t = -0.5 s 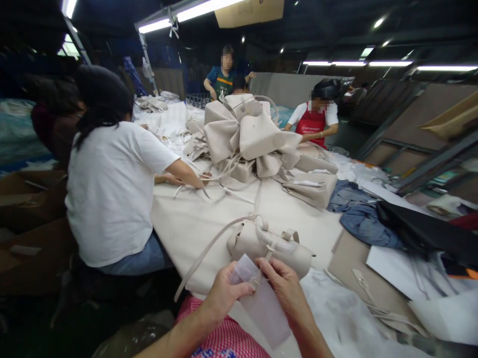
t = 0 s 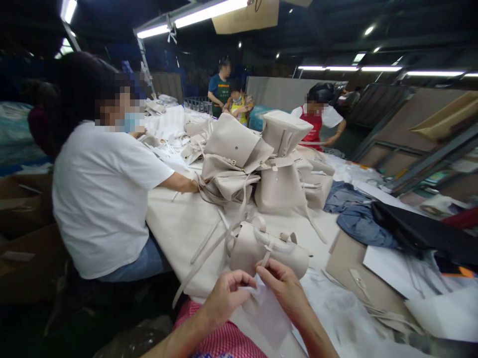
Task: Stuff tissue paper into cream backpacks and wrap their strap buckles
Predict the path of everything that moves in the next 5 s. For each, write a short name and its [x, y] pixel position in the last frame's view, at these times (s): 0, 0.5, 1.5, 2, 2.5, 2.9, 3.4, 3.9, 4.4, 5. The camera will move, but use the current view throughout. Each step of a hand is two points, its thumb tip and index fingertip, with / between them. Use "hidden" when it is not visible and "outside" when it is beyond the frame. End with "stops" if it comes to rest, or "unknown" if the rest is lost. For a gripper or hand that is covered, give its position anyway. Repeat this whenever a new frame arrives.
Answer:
white tissue paper sheet: [265, 310] [268, 323] [299, 306] [285, 321] [280, 312] [280, 317] [278, 307] [278, 308] [274, 304] [275, 310]
left hand: [249, 295]/[256, 290] [260, 298]/[257, 293] [286, 299]/[279, 293] [282, 293]/[281, 288] [281, 303]/[282, 291] [276, 305]/[287, 299] [269, 299]/[278, 297] [263, 294]/[279, 299] [275, 309]/[277, 279] [274, 304]/[273, 301]
right hand: [257, 268]/[257, 272] [263, 279]/[260, 275] [280, 317]/[278, 306] [288, 329]/[282, 310] [289, 341]/[281, 312] [285, 303]/[280, 314] [275, 314]/[277, 298] [275, 318]/[274, 307] [271, 318]/[275, 302] [275, 312]/[270, 314]

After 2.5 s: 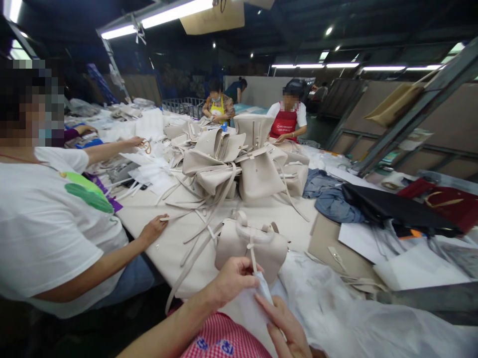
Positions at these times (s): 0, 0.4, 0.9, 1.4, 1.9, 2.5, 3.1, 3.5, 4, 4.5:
white tissue paper sheet: [261, 295] [261, 300] [260, 291] [261, 292] [257, 290] [258, 295] [254, 297] [254, 301] [250, 298] [250, 300]
left hand: [261, 286]/[263, 276] [257, 289]/[267, 282] [251, 286]/[260, 282] [246, 282]/[260, 283] [257, 294]/[258, 266] [257, 289]/[256, 287] [254, 284]/[252, 289] stops
right hand: [271, 320]/[263, 295] [265, 286]/[263, 297] [257, 298]/[260, 283] [258, 302]/[258, 293] [255, 303]/[260, 288] [258, 297]/[255, 300] [261, 280]/[259, 289] [257, 280]/[259, 290] [251, 287]/[250, 285] [252, 287]/[248, 289]

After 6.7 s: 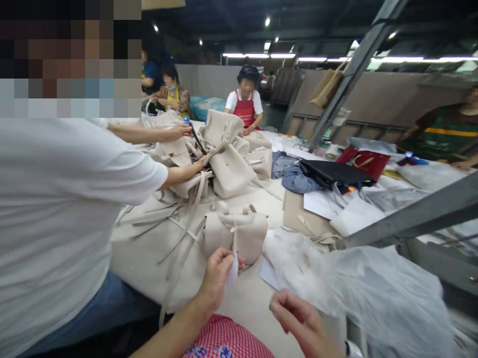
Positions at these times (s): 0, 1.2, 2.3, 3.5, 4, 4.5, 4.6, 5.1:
cream backpack: [235, 235] [236, 236] [236, 237] [235, 238] [228, 246] [227, 250] [229, 257] [237, 268]
white tissue paper sheet: [232, 271] [239, 276] [236, 285] [238, 292] [231, 277] [225, 265] [224, 263] [225, 173]
left hand: [237, 256]/[235, 259] [238, 264]/[237, 266] [234, 265]/[226, 265] [243, 273]/[238, 271] [234, 275]/[228, 275] unknown
right hand: [265, 295]/[271, 310] [238, 262]/[248, 273] [237, 264]/[246, 260] [240, 271]/[236, 256] [244, 234]/[241, 228] [217, 232]/[225, 241] [217, 218]/[222, 231] [273, 186]/[248, 183]

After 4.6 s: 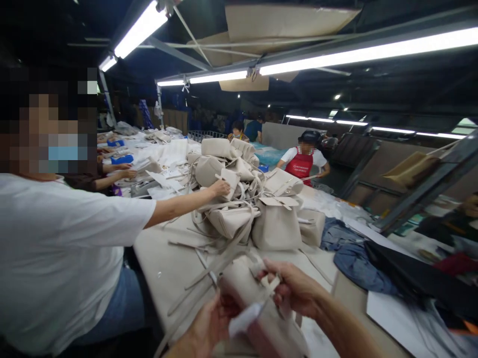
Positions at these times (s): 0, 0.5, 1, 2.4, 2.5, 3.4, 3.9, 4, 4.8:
cream backpack: [261, 310] [273, 327] [265, 311] [256, 278] [256, 278] [256, 278] [257, 277] [256, 276] [261, 282]
white tissue paper sheet: [245, 318] [274, 220] [262, 238] [264, 252] stops
left hand: [220, 286]/[234, 301] [212, 251]/[215, 252] [246, 305]/[241, 300] [236, 286]/[238, 283] [236, 286]/[238, 283] [236, 285]/[239, 281] [237, 284]/[240, 282] [237, 284]/[240, 282] [241, 286]/[239, 287]
right hand: [261, 261]/[263, 277] [330, 257]/[302, 241] [302, 265]/[284, 257] outside outside outside outside outside outside

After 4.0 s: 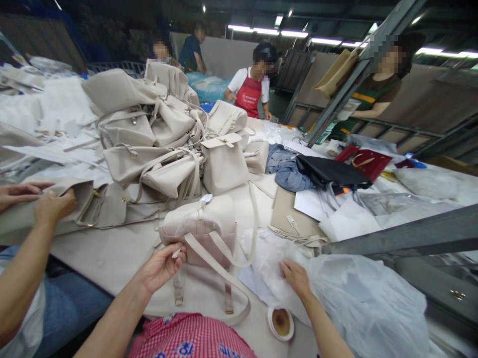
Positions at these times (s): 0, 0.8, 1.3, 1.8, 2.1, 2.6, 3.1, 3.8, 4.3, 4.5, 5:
small white tissue paper piece: [275, 273] [249, 293] [183, 269] [178, 271] [178, 271] [176, 275] [176, 270] [175, 277] [175, 283] [173, 280] [177, 276]
left hand: [180, 248]/[182, 245] [183, 248]/[182, 250] [178, 258]/[177, 259] [179, 261]/[172, 265] [179, 261]/[171, 263] [176, 263]/[174, 268] [172, 270]/[172, 271] [172, 270]/[174, 267] [180, 268]/[180, 271] [181, 265]/[180, 272] [182, 265]/[180, 268]
right hand: [278, 262]/[282, 270] [250, 295]/[248, 296] [183, 264]/[189, 262] [180, 267]/[186, 264] [181, 267]/[186, 265] [179, 263]/[184, 260] [177, 266]/[177, 272] [176, 268]/[178, 270] [176, 270]/[180, 272] [179, 268]/[181, 271] [183, 256]/[182, 258]

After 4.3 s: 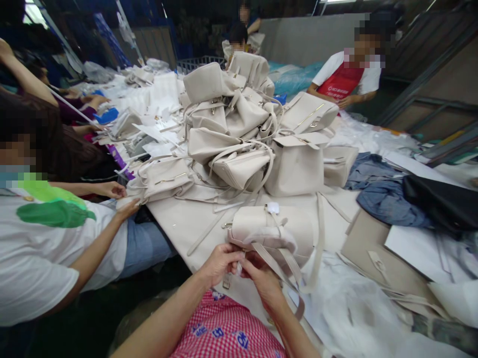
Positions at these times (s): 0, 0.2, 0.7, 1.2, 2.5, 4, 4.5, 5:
cream backpack: [272, 236] [269, 234] [266, 236] [268, 226] [266, 231] [270, 233] stops
small white tissue paper piece: [238, 266] [237, 263] [241, 261] [245, 247] [240, 240] [238, 249] [238, 256] [238, 258]
left hand: [245, 255]/[242, 257] [246, 253]/[242, 258] [248, 254]/[243, 254] [255, 249]/[247, 249] [249, 239]/[244, 244] [241, 249]/[234, 249] [242, 252]/[233, 251] [243, 253]/[234, 252]
right hand: [242, 255]/[243, 258] [244, 254]/[243, 257] [248, 245]/[245, 246] [318, 334]/[309, 341] [268, 297]/[269, 312] [242, 245]/[242, 246] [240, 244]/[240, 255] [242, 244]/[239, 252]

